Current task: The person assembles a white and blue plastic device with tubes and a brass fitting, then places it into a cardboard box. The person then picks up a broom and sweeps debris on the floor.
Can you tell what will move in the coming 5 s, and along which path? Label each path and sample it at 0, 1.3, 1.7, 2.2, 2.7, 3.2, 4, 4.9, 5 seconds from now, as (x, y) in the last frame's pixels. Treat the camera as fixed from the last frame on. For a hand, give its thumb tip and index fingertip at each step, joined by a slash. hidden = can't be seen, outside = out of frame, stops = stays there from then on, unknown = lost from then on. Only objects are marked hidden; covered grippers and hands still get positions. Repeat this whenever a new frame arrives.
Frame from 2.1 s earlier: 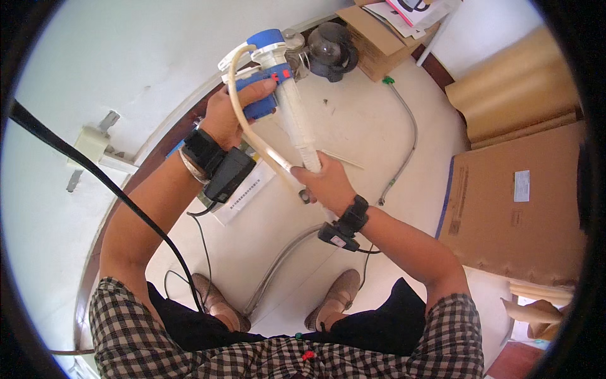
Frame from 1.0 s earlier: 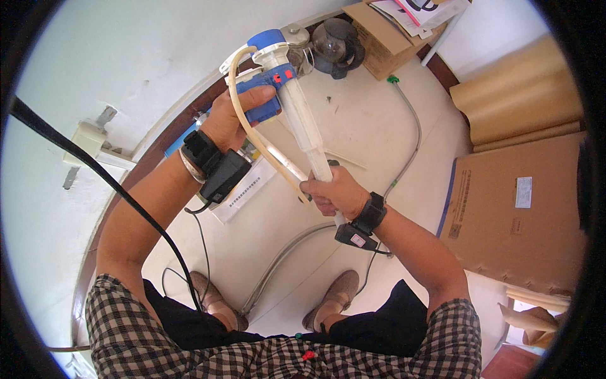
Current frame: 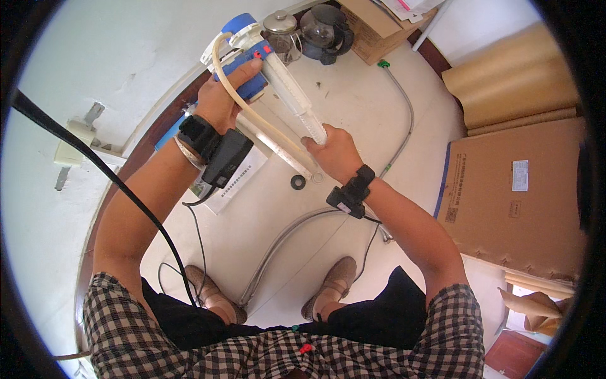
white and blue plastic fill valve with tube: (283, 83) (282, 82) (274, 100) (275, 115) (287, 73) (276, 92) (268, 72) (273, 85) (274, 86)
left hand: (254, 64)/(251, 61) (255, 66)/(253, 62) (249, 81)/(248, 75) (248, 95)/(251, 84) (254, 56)/(257, 51) (243, 71)/(248, 56) (224, 43)/(239, 39) (242, 62)/(242, 58) (242, 64)/(244, 58)
right hand: (301, 143)/(309, 142) (300, 148)/(308, 149) (295, 164)/(304, 165) (293, 187)/(305, 188) (308, 139)/(317, 140) (292, 171)/(305, 171) (277, 166)/(288, 169) (285, 167)/(295, 169) (285, 170)/(297, 170)

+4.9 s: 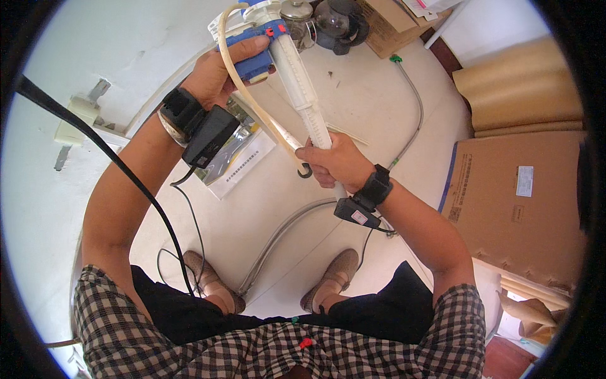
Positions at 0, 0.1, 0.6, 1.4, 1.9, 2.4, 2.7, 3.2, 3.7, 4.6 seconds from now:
white and blue plastic fill valve with tube: (292, 68) (292, 69) (291, 64) (290, 71) (300, 87) (291, 71) (272, 38) (267, 50) (258, 56) (278, 47)
left hand: (262, 42)/(260, 40) (262, 44)/(262, 39) (262, 43)/(262, 38) (261, 48)/(263, 42) (296, 68)/(272, 49) (268, 45)/(260, 38) outside/(240, 3) (232, 24)/(236, 22) (219, 26)/(222, 22) (236, 17)/(233, 16)
right hand: (298, 153)/(307, 156) (299, 156)/(309, 157) (306, 136)/(316, 138) (298, 154)/(305, 148) (307, 133)/(317, 132) (302, 135)/(308, 130) (304, 137)/(317, 125) (300, 160)/(310, 164) (335, 153)/(323, 162) (324, 136)/(331, 139)

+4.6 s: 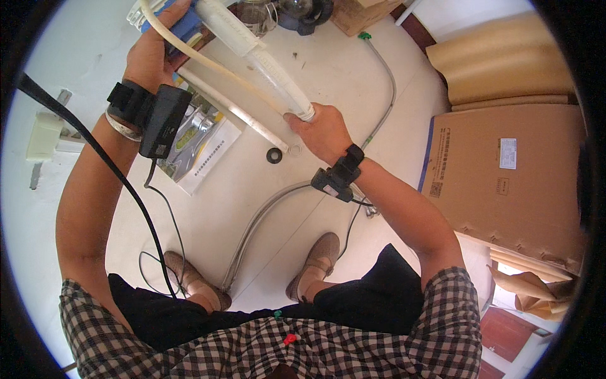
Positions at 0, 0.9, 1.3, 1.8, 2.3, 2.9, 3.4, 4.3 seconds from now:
white and blue plastic fill valve with tube: (230, 30) (227, 34) (236, 39) (239, 41) (237, 45) (258, 26) (286, 103) (289, 111)
left hand: (183, 5)/(183, 5) (182, 7)/(185, 2) (198, 14)/(195, 16) (203, 15)/(197, 23) (201, 17)/(198, 24) (195, 78)/(195, 74) (305, 113)/(311, 77) (296, 132)/(298, 103)
right hand: (287, 118)/(296, 120) (261, 148)/(273, 156) (268, 141)/(277, 147) (277, 126)/(288, 128) (279, 129)/(291, 132) (339, 88)/(354, 88) (364, 89)/(362, 81) (311, 106)/(316, 84)

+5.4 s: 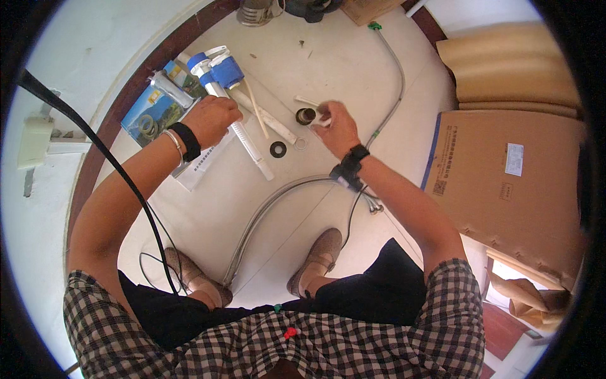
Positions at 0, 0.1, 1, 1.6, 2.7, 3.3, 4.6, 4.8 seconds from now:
white and blue plastic fill valve with tube: (221, 97) (221, 99) (226, 100) (221, 71) (223, 68) (215, 57) (203, 97) (203, 97)
black rubber washer: (277, 150) (277, 150) (281, 161) (295, 139) (288, 107) (284, 80) (275, 135) (275, 135)
left hand: (224, 130)/(235, 120) (227, 136)/(236, 125) (255, 163)/(260, 161) (250, 121)/(263, 112) (263, 102)/(273, 92) (259, 84)/(273, 71) (211, 199)/(217, 188) (217, 206)/(222, 191)
right hand: (310, 129)/(315, 113) (313, 123)/(314, 103) (290, 163)/(285, 155) (287, 152)/(296, 128) (284, 118)/(290, 96) (278, 99)/(284, 67) (308, 167)/(305, 148) (366, 172)/(364, 156)

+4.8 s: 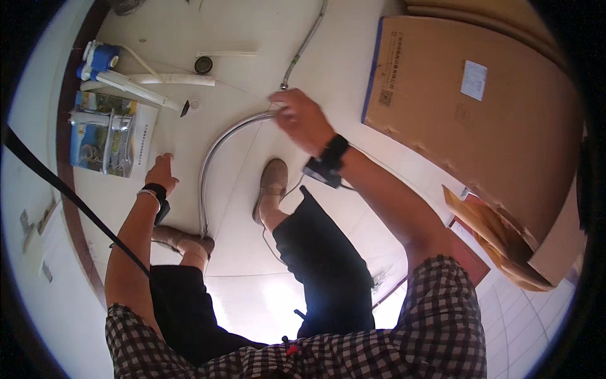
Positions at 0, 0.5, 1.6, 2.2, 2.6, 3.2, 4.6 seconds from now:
large brown cardboard box: (473, 118) (473, 118) (536, 116) (535, 150) (510, 214) (517, 191) (521, 224)
yellow cloth with white band: (494, 237) (494, 237) (511, 183) (513, 195) (484, 242) (519, 279) (512, 242)
left hand: (170, 176)/(169, 162) (125, 284)/(111, 266) unknown
right hand: (277, 116)/(272, 100) (379, 283)/(377, 272) (534, 216)/(530, 220) (526, 237)/(519, 245) (492, 284)/(477, 296) (514, 314)/(509, 312) (507, 283)/(500, 282)

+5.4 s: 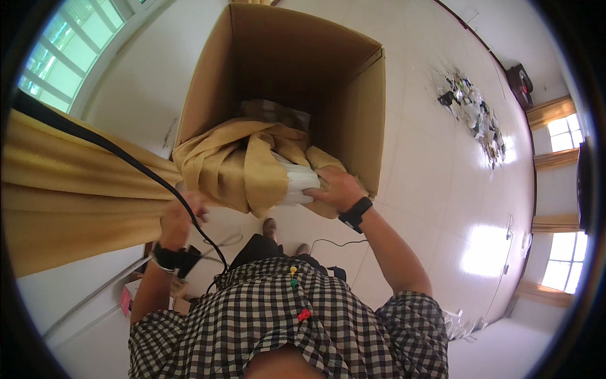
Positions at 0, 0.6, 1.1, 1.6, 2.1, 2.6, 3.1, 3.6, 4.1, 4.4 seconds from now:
large brown cardboard box: (284, 106) (272, 106) (264, 108) (255, 110) (299, 113) (354, 132) (296, 113) (194, 116) (201, 106) (247, 105)
yellow cloth with white band: (258, 169) (254, 166) (252, 170) (248, 171) (265, 169) (295, 154) (270, 174) (243, 171) (201, 106) (247, 118)
left hand: (194, 198)/(198, 194) (221, 170)/(224, 168) (218, 164)/(223, 167) (218, 172)/(218, 169) (257, 172)/(258, 170) (303, 136)/(298, 134) (247, 184)/(250, 180) (211, 169)/(226, 165) (216, 163)/(219, 173) (244, 163)/(247, 169)
right hand: (307, 193)/(316, 174) (289, 184)/(298, 157) (337, 155)/(348, 136) (332, 155)/(339, 138) (363, 195)/(360, 185) (378, 214)/(377, 207) (359, 188)/(361, 176) (337, 182)/(346, 167) (345, 318)/(350, 315) (333, 312)/(331, 313)

